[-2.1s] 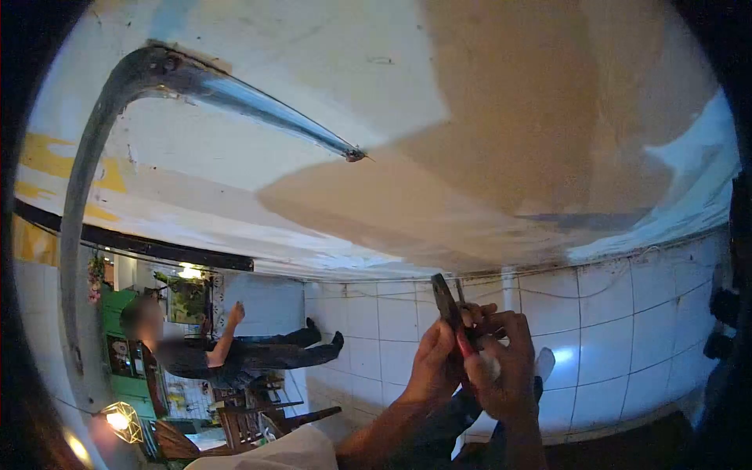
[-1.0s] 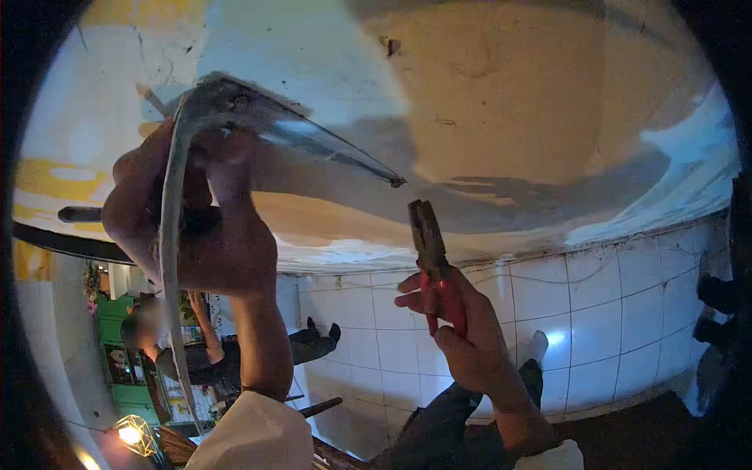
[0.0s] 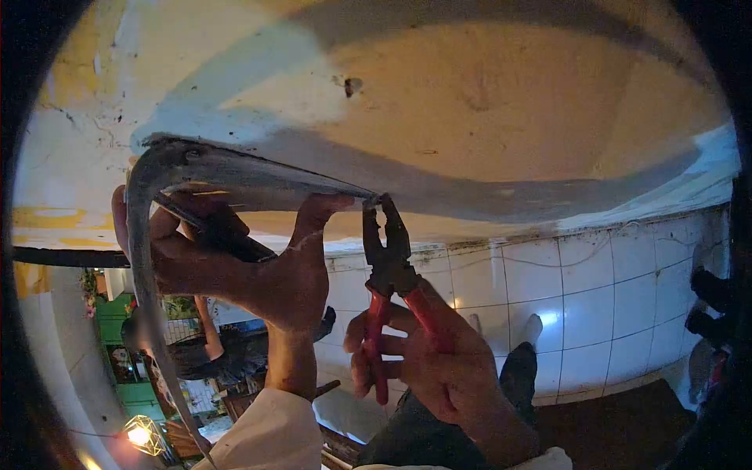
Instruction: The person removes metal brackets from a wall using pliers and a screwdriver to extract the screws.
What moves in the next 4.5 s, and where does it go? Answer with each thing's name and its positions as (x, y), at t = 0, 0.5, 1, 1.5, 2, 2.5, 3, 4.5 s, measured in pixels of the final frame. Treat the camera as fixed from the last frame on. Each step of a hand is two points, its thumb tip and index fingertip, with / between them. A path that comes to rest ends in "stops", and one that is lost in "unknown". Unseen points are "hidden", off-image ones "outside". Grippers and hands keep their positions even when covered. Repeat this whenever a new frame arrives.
red-handled pliers: (392, 284) (386, 291) (394, 291) (405, 286) (408, 291) (408, 290) (403, 287) (407, 300)
black-handled screwdriver: (221, 234) (213, 233) (222, 235) (229, 231) (233, 234) (236, 231) (234, 230) (240, 233)
left hand: (329, 188)/(130, 215) (330, 197)/(124, 210) (344, 195)/(143, 216) (338, 183)/(143, 193) (350, 183)/(172, 191) (350, 181)/(189, 193) (355, 181)/(191, 191) (345, 183)/(164, 185)
right hand: (414, 379)/(377, 290) (395, 382)/(342, 312) (410, 385)/(344, 307) (422, 376)/(356, 298) (432, 381)/(359, 295) (435, 381)/(359, 298) (418, 381)/(364, 287) (397, 388)/(379, 319)

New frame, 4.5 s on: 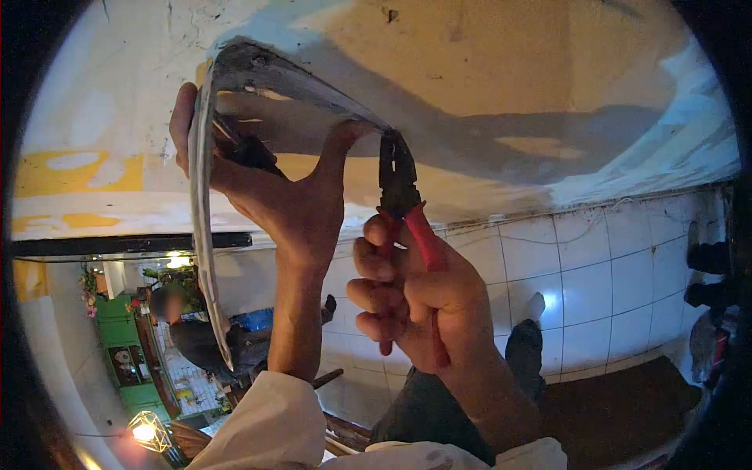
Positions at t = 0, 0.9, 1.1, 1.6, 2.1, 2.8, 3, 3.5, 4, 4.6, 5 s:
red-handled pliers: (402, 214) (397, 212) (397, 205) (406, 211) (410, 221) (457, 262) (446, 262) (443, 248) (432, 229) (412, 213) (416, 211)
black-handled screwdriver: (249, 153) (245, 151) (246, 148) (245, 149) (237, 149) (167, 159) (165, 162) (184, 158) (244, 161) (249, 163) (255, 157)
left hand: (343, 120)/(190, 100) (346, 121)/(192, 98) (346, 121)/(191, 98) (348, 123)/(198, 98) (342, 126)/(202, 105) (236, 78)/(221, 80) (242, 80)/(222, 77) (266, 86)/(214, 78) (342, 109)/(196, 105) (348, 117)/(189, 109) (369, 119)/(187, 111)
right hand: (397, 309)/(376, 237) (400, 312)/(365, 234) (376, 281)/(373, 240) (421, 312)/(379, 234) (406, 288)/(379, 231) (471, 317)/(419, 272) (451, 334)/(410, 265) (473, 335)/(405, 249) (462, 314)/(395, 233) (452, 301)/(369, 218) (455, 302)/(376, 226)

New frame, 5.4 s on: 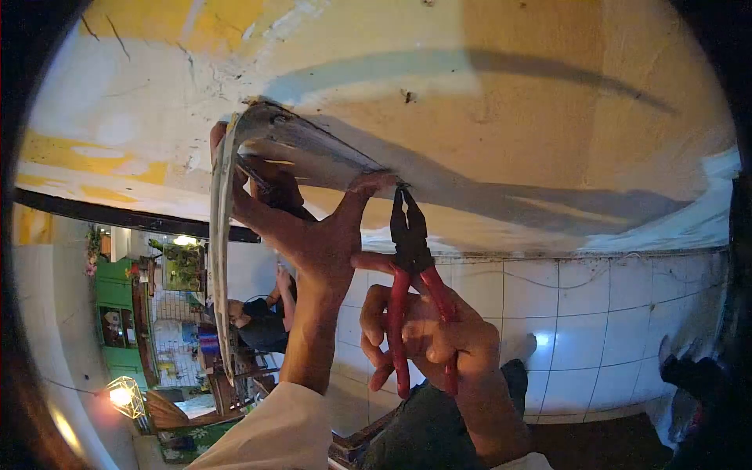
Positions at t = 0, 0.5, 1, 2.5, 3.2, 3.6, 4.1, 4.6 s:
red-handled pliers: (412, 267) (396, 263) (402, 271) (435, 390) (433, 393) (439, 390) (441, 405) (416, 317)
black-handled screwdriver: (277, 196) (273, 189) (279, 188) (336, 382) (244, 264) (231, 280) (394, 395) (379, 421)
left hand: (390, 174)/(223, 145) (345, 166)/(227, 153) (378, 170)/(227, 141) (335, 355)/(339, 364) (205, 178)/(235, 200) (173, 199)/(207, 206) (402, 398)/(405, 391) (381, 414)/(385, 412)
right hand: (431, 348)/(369, 259) (398, 346)/(374, 266) (401, 341)/(382, 256) (422, 409)/(424, 380) (422, 422)/(421, 386) (423, 417)/(427, 383) (431, 431)/(434, 400) (403, 352)/(411, 305)

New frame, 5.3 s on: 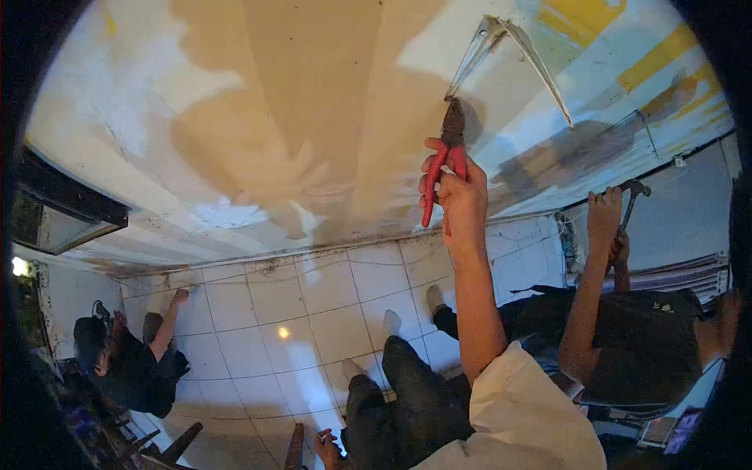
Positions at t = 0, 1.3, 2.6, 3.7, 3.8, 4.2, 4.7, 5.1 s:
red-handled pliers: (451, 147) (324, 395) (294, 347) (267, 340) (269, 339) (274, 338) stops
black-handled screwdriver: (328, 439) (328, 457) (294, 449) (245, 428) stops
left hand: (328, 433)/(329, 432) (331, 453)/(329, 449) (301, 445)/(300, 441) (254, 427)/(255, 425) (255, 419)/(256, 419) stops
right hand: (442, 181)/(432, 145) (330, 412)/(316, 399) (295, 366)/(286, 352) (264, 355)/(261, 347) (264, 352)/(261, 344) (270, 356)/(268, 343) stops

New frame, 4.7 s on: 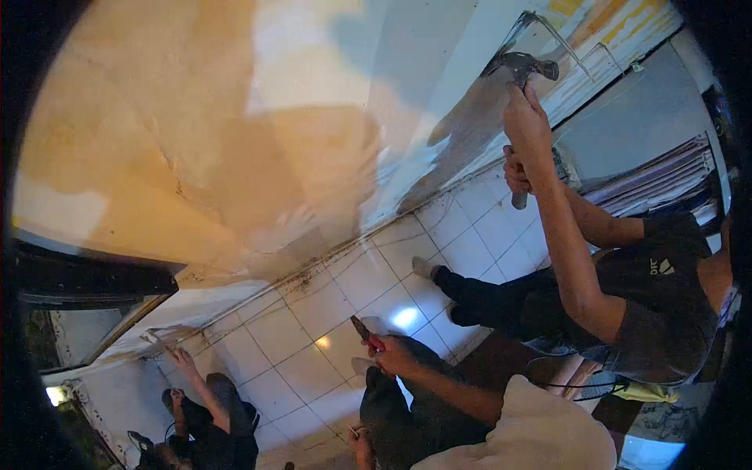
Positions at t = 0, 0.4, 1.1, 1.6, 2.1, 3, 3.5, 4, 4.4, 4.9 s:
red-handled pliers: (369, 337) (368, 340) (370, 341) (372, 340) (370, 341) (370, 352) (373, 346) (368, 369) (368, 372) (383, 345)
black-handled screwdriver: (360, 438) (359, 438) (357, 437) (359, 439) (361, 438) (357, 441) (353, 420) (359, 390) stops
left hand: (363, 428)/(362, 427) (364, 428)/(363, 428) (363, 427)/(362, 427) (365, 430)/(364, 429) (365, 427)/(364, 427) (361, 431)/(361, 432) (355, 410)/(357, 407) (359, 379)/(366, 373) (362, 377)/(366, 372) (356, 375)/(357, 367)
right hand: (376, 356)/(364, 344) (373, 357)/(363, 349) (370, 358)/(365, 349) (377, 359)/(366, 349) (376, 357)/(365, 348) (375, 367)/(367, 360) (375, 360)/(368, 353) (371, 382)/(366, 373) (376, 387)/(372, 375) (387, 374)/(380, 352)

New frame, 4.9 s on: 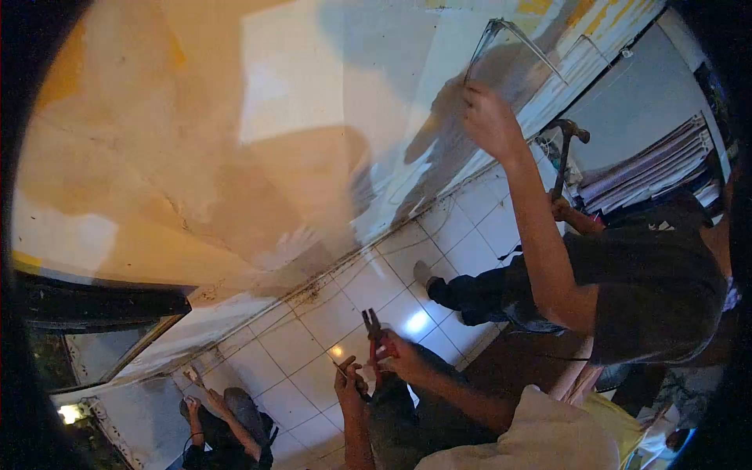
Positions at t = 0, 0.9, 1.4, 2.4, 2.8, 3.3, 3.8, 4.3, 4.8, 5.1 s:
red-handled pliers: (376, 336) (480, 139) (363, 311) (379, 333) (382, 327) (377, 332) (379, 330) (376, 335) (382, 297) (392, 284)
black-handled screwdriver: (355, 382) (366, 345) (351, 419) (368, 422) (369, 412) (369, 354) (373, 350) (370, 352) (364, 358) (365, 357)
left hand: (352, 367)/(353, 360) (376, 335)/(378, 332) (355, 411)/(357, 410) (371, 414)/(373, 412) (373, 402)/(375, 400) (367, 343)/(376, 339) (370, 341)/(380, 340) (369, 343)/(377, 341) (356, 341)/(363, 335) (360, 337)/(364, 331)
right hand: (382, 365)/(374, 343) (492, 143)/(464, 140) (371, 337)/(357, 315) (394, 359)/(375, 339) (397, 353)/(377, 332) (390, 357)/(374, 340) (391, 355)/(377, 340) (387, 355)/(379, 341) (395, 327)/(382, 296) (404, 315)/(390, 282)

